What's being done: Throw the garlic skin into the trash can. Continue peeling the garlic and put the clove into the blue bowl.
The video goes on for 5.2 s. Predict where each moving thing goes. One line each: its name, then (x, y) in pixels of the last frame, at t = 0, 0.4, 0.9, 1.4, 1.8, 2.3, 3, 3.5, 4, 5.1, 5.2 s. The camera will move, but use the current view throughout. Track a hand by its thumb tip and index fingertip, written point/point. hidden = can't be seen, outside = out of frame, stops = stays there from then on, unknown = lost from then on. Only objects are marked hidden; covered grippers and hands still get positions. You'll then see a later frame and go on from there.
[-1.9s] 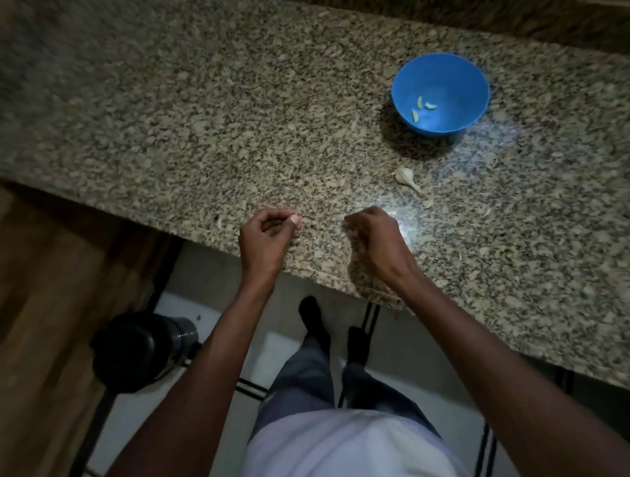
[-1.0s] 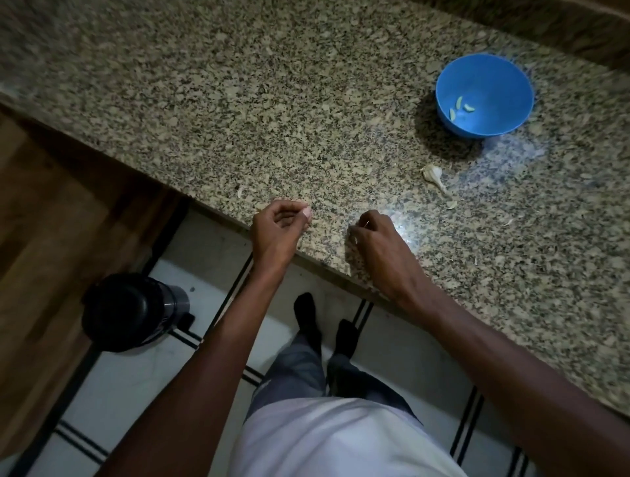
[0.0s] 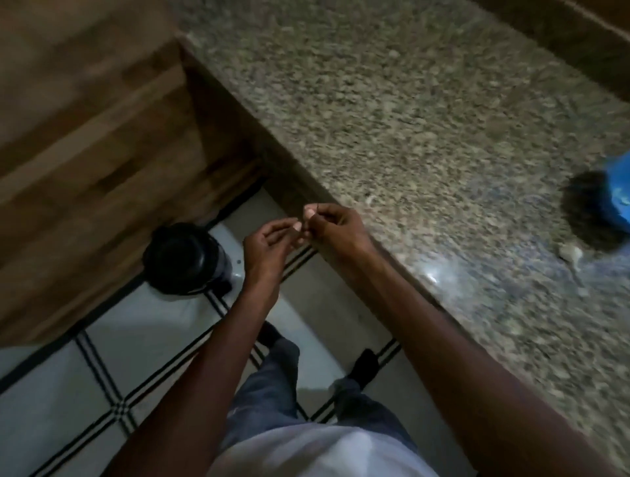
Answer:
bits of garlic skin: (304, 218) (153, 215) (115, 229) (134, 249) (159, 259) hidden hidden hidden hidden hidden hidden
small garlic clove: hidden hidden hidden hidden hidden hidden hidden hidden hidden outside (628, 224)
left hand: (299, 228)/(296, 223) (134, 242)/(131, 239) (85, 264)/(84, 263) (120, 275)/(122, 276) (151, 276)/(148, 274) (168, 269)/(167, 271) (147, 233)/(155, 233) (318, 197)/(326, 195) (529, 250)/(533, 249) (579, 270)/(590, 253) (574, 264)/(590, 252)
right hand: (307, 212)/(302, 213) (151, 220)/(141, 220) (114, 233)/(111, 235) (134, 252)/(137, 254) (163, 265)/(157, 262) (169, 258)/(170, 256) (179, 209)/(182, 209) (404, 237)/(403, 230) outside outside outside

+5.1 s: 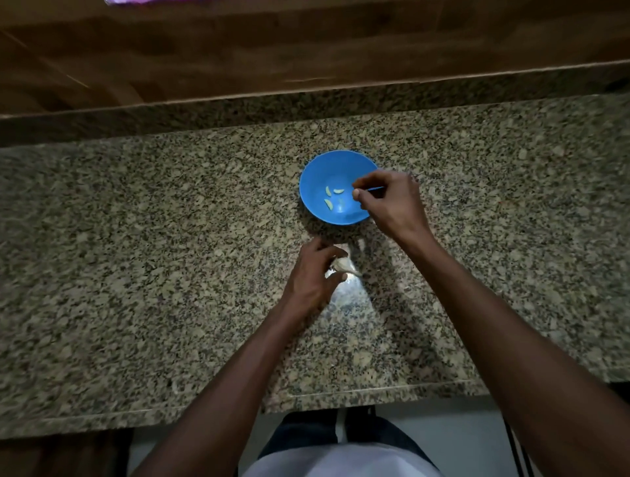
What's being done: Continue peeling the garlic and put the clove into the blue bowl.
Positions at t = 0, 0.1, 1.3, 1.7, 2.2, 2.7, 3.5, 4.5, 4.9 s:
partial garlic bulb: (343, 265) (339, 266) (335, 264) (339, 265) (343, 271) (339, 277) (342, 271) (342, 255) (342, 255)
small garlic clove: (355, 191) (342, 212) stops
small garlic clove: hidden hidden hidden hidden hidden hidden (320, 273) (348, 292) (356, 287)
left hand: (349, 274)/(343, 254) (343, 274)/(340, 258) (326, 270)/(322, 260) (332, 270)/(330, 264) (339, 275)/(339, 276) (333, 277)/(343, 286) (317, 277)/(315, 268) (343, 293)/(340, 289) (330, 294)/(322, 280)
right hand: (357, 191)/(356, 186) (365, 197)/(363, 193) (343, 270)/(339, 261) (344, 272)/(340, 256) (345, 273)/(341, 266) (342, 282)/(337, 276) (343, 269)/(343, 263) (351, 293)/(349, 290) (363, 286)/(360, 288)

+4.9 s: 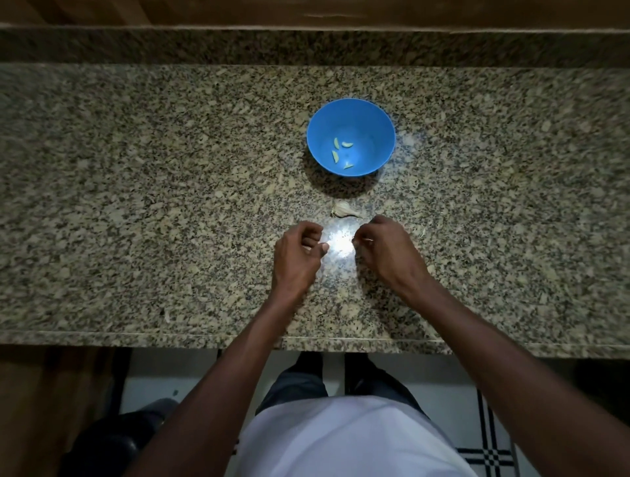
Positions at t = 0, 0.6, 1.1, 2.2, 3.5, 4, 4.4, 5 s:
small garlic clove: (353, 242) (343, 238) (337, 237) (338, 232) (345, 231) (350, 233) stops
left hand: (327, 246)/(320, 231) (318, 244)/(314, 233) (318, 243)/(319, 235) (336, 235)/(334, 234) (339, 231)/(337, 234) (352, 240)/(343, 226) (334, 235)/(339, 232) (347, 243)/(343, 231)
right hand: (361, 241)/(357, 243) (351, 241)/(355, 247) (346, 237)/(351, 244) (344, 228)/(342, 226) (347, 238)/(344, 232) (355, 236)/(353, 235) stops

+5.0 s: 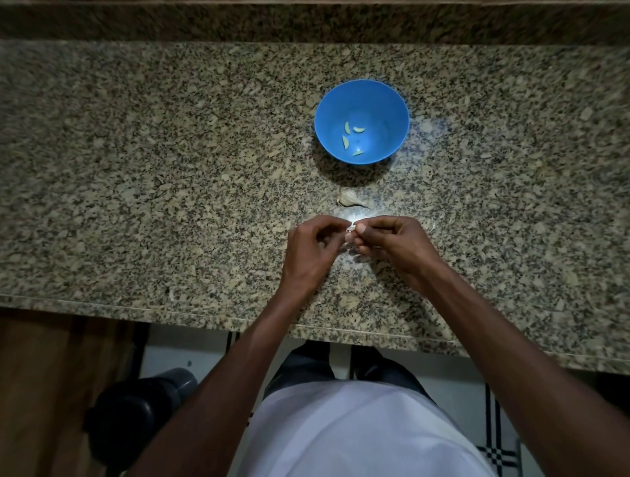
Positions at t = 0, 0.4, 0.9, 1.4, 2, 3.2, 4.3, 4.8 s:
left hand: (348, 234)/(346, 221) (337, 224)/(341, 224) (337, 228)/(339, 229) (341, 236)/(343, 219) (347, 230)/(343, 225) stops

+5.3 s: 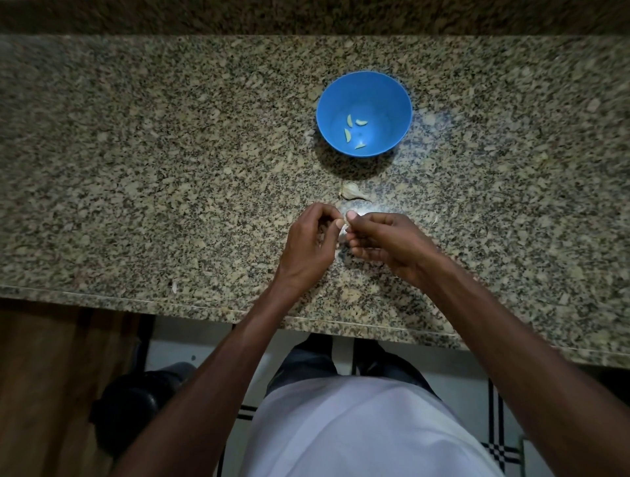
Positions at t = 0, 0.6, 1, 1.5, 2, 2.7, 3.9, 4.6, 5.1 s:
small garlic clove: (345, 221) (344, 221) (346, 219) (347, 216) (389, 218) hidden (378, 218) hidden hidden
bits of garlic skin: hidden hidden hidden hidden (314, 218) (289, 220) (295, 246) (100, 376) outside
left hand: (338, 221)/(338, 220) (338, 219)/(333, 215) (338, 222)/(334, 216) (339, 223)/(335, 215) (313, 224)/(308, 220) (284, 225)/(288, 220) (243, 268)/(244, 264) (100, 416)/(95, 415) outside
right hand: (350, 215)/(345, 230) (352, 225)/(347, 220) (353, 218)/(349, 221) (354, 214)/(350, 223) (391, 219)/(390, 215) (346, 218)/(339, 214) (297, 247)/(293, 249) (99, 389)/(95, 385) outside

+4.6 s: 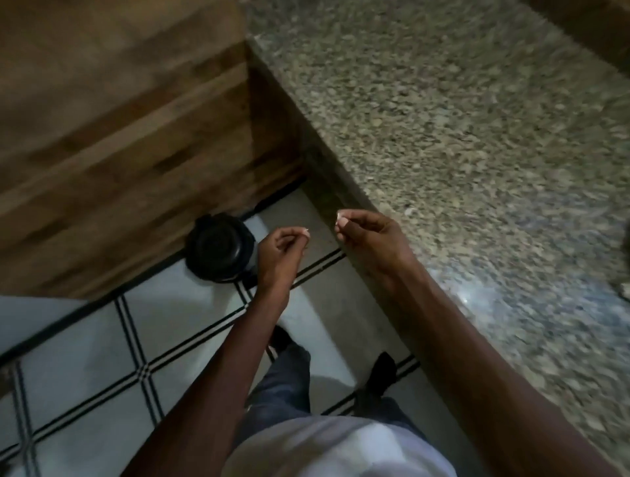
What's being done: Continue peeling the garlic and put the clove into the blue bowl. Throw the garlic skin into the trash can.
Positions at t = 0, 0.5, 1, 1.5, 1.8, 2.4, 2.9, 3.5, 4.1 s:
bits of garlic skin: (340, 216) (171, 219) (153, 217) (201, 242) hidden hidden hidden hidden hidden
left hand: (304, 237)/(304, 233) (142, 255)/(138, 249) (132, 251)/(129, 247) (193, 253)/(191, 252) (215, 261)/(211, 267) (207, 241)/(215, 239) (264, 191)/(271, 190) (564, 282)/(575, 279) outside
right hand: (341, 224)/(337, 219) (168, 223)/(165, 219) (153, 220)/(151, 218) (193, 244)/(209, 242) (219, 248)/(225, 253) (221, 239)/(226, 237) (326, 203)/(340, 198) outside outside

